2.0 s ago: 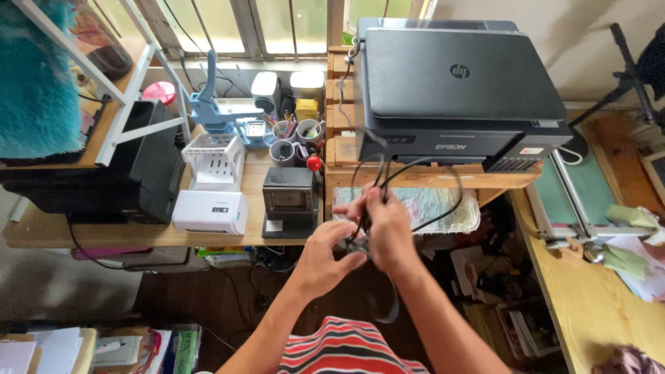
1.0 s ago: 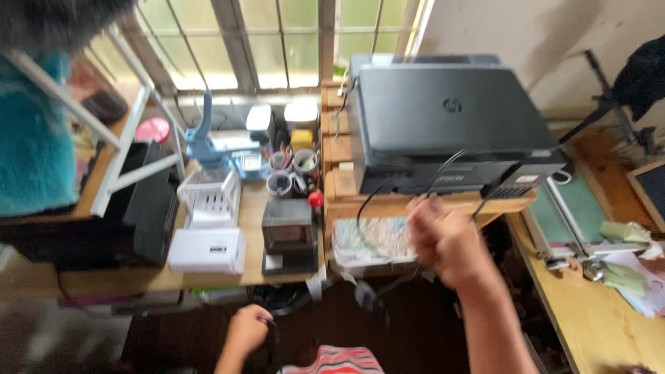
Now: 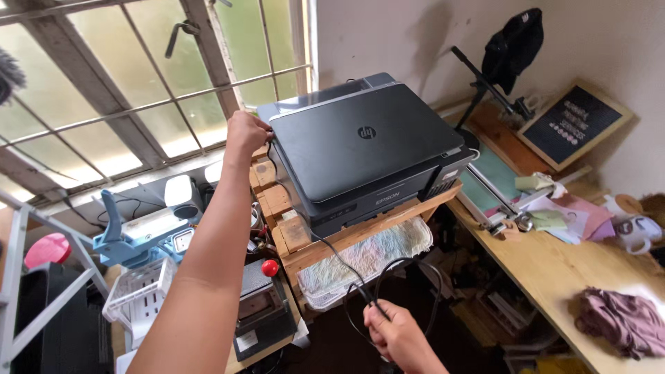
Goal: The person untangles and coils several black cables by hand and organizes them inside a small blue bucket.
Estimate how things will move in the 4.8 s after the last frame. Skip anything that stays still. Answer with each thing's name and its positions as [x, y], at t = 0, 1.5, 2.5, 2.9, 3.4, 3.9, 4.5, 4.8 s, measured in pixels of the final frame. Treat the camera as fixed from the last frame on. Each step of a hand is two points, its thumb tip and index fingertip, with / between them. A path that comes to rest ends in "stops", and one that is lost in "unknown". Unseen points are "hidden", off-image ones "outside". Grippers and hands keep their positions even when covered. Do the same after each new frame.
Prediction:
black laptop charger with cable: [379, 291] [404, 311] [535, 369] outside outside [529, 362] [513, 348] [541, 351]
left hand: [274, 132]/[271, 127] [270, 104]/[271, 100] [525, 211]/[514, 234] [651, 323]/[649, 307] outside [514, 332]/[513, 339] outside [513, 313]/[509, 321]
right hand: [371, 308]/[372, 324] [377, 322]/[385, 328] [499, 369]/[488, 367] outside/[527, 353] outside outside [463, 368]/[454, 368] [567, 361]/outside

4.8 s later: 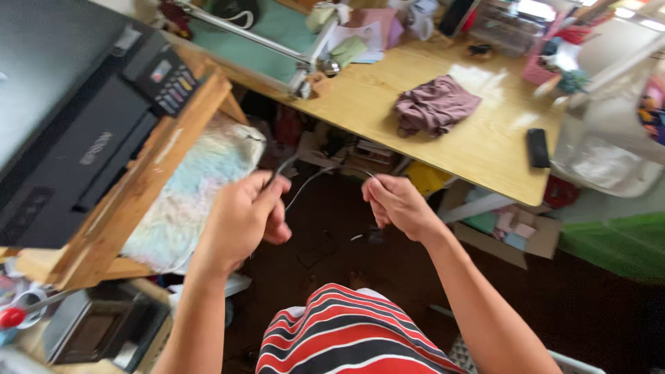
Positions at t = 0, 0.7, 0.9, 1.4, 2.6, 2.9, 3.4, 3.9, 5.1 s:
black laptop charger with cable: [338, 192] [392, 207] [380, 202] [425, 182] [417, 190] [439, 173] [398, 159] [422, 109] [438, 127]
left hand: [277, 184]/[287, 191] [396, 111]/[410, 113] outside/[325, 20] [153, 87]/[169, 96] [389, 198]/[396, 177] [361, 187]/[359, 176] [388, 179]/[395, 150] [408, 125]/[401, 100] [422, 172]/[415, 118]
right hand: [372, 180]/[372, 200] [404, 201]/[405, 203] [378, 210]/[384, 212] [413, 190]/[420, 175] [420, 215]/[410, 184] [442, 200]/[442, 171] [435, 192]/[427, 152] [405, 176]/[380, 165] [409, 120]/[428, 82]

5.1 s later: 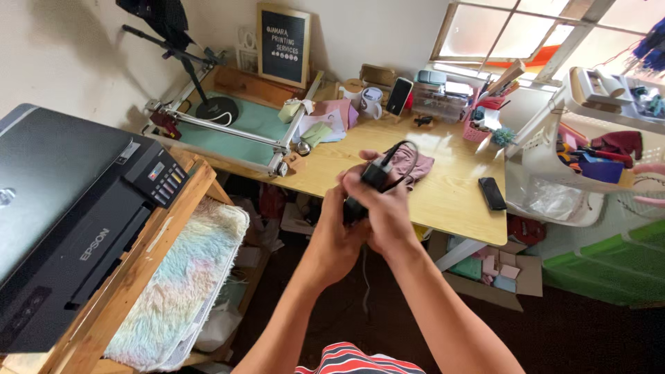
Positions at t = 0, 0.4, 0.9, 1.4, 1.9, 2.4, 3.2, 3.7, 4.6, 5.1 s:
black laptop charger with cable: [372, 182] [409, 179] [326, 238] [351, 234] [380, 220] [422, 212] [469, 197] [384, 246] [408, 227] [448, 217]
left hand: [367, 219]/[353, 178] [366, 233]/[367, 237] [318, 210]/[317, 215] [283, 223]/[279, 218] [306, 237]/[309, 242] [341, 267]/[349, 228] [294, 273]/[297, 280] [379, 241]/[370, 249] [324, 238]/[322, 240] [299, 277]/[301, 283]
right hand: [347, 180]/[360, 150] [415, 147]/[432, 128] [367, 216]/[362, 199] [357, 208]/[358, 228] [404, 186]/[404, 210] [458, 164]/[456, 193] [552, 153]/[538, 157] [379, 231]/[368, 241] [422, 192]/[426, 215] [482, 164]/[480, 183]

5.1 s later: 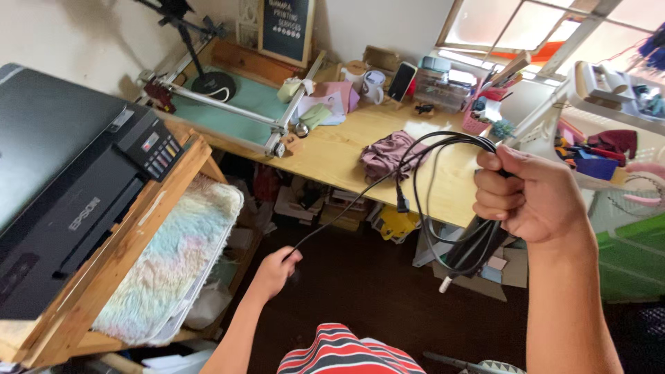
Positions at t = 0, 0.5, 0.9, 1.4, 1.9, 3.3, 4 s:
black laptop charger with cable: [457, 203] [415, 227] [375, 239] [462, 206] [410, 242] [412, 224] [415, 223]
left hand: [299, 254]/[300, 260] [351, 278]/[350, 280] [365, 207]/[370, 198] [270, 223]/[273, 221] [355, 285]/[359, 284] [276, 200]/[286, 195] [269, 192]/[276, 197]
right hand: [504, 149]/[499, 168] [417, 171]/[420, 186] [385, 200]/[385, 216] [527, 141]/[532, 170] [405, 195]/[406, 210] [416, 195]/[437, 215] [426, 200]/[441, 217]

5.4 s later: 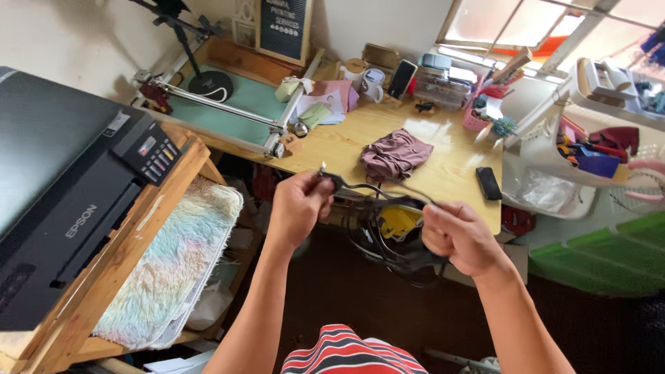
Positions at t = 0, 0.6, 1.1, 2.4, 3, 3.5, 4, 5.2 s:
black laptop charger with cable: [393, 231] [384, 229] [380, 238] [388, 263] [391, 271] [391, 270] [382, 271] [376, 301]
left hand: [335, 183]/[339, 184] [366, 214]/[365, 207] [355, 202]/[342, 189] [352, 228]/[359, 202] [293, 188]/[289, 177] [255, 168]/[246, 154] [328, 153]/[326, 145] [299, 226]/[304, 223]
right hand: [431, 207]/[447, 230] [399, 204]/[400, 222] [384, 216]/[400, 239] [423, 253]/[446, 262] [417, 267]/[448, 276] [415, 265]/[447, 277] [414, 264]/[444, 274] [397, 308]/[430, 303]

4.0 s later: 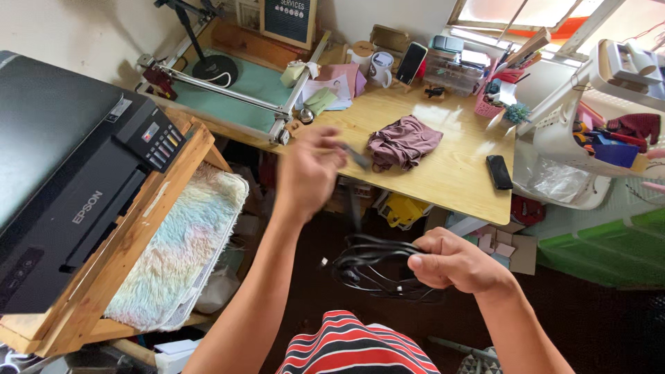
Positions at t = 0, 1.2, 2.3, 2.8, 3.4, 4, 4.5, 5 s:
black laptop charger with cable: [382, 266] [377, 296] [366, 226] [355, 222] [345, 231] [353, 234] [360, 228] [359, 237]
left hand: [327, 145]/[325, 137] [298, 220]/[303, 217] [313, 201]/[311, 194] [354, 210]/[331, 189] [338, 208]/[332, 207] [334, 207]/[320, 181] [324, 195]/[325, 168] [327, 197]/[333, 189]
right hand: [415, 258]/[446, 268] [398, 303]/[431, 298] [390, 201]/[367, 215] [353, 210]/[360, 224] [337, 222]/[346, 234] [356, 209]/[349, 228] [374, 203]/[375, 227] [378, 209]/[388, 235]

